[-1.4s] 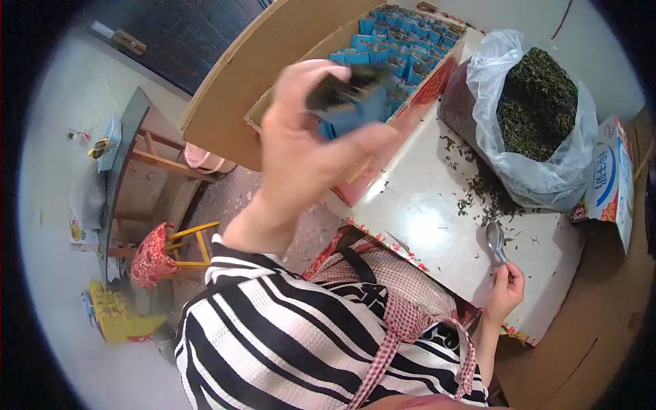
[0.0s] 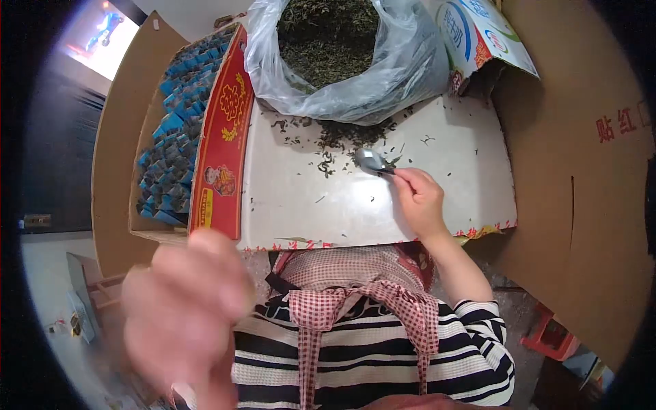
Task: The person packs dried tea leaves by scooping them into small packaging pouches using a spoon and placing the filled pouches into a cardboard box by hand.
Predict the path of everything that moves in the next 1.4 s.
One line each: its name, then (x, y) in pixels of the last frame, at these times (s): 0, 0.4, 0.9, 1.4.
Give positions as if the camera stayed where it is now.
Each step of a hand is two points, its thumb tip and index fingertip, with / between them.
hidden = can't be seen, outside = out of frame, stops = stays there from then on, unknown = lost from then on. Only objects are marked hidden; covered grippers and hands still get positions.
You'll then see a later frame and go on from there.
metal spoon: (375, 163) (360, 154) stops
right hand: (401, 176)/(401, 170) (418, 157)/(418, 146) (479, 92)/(480, 83) (474, 88)/(474, 81)

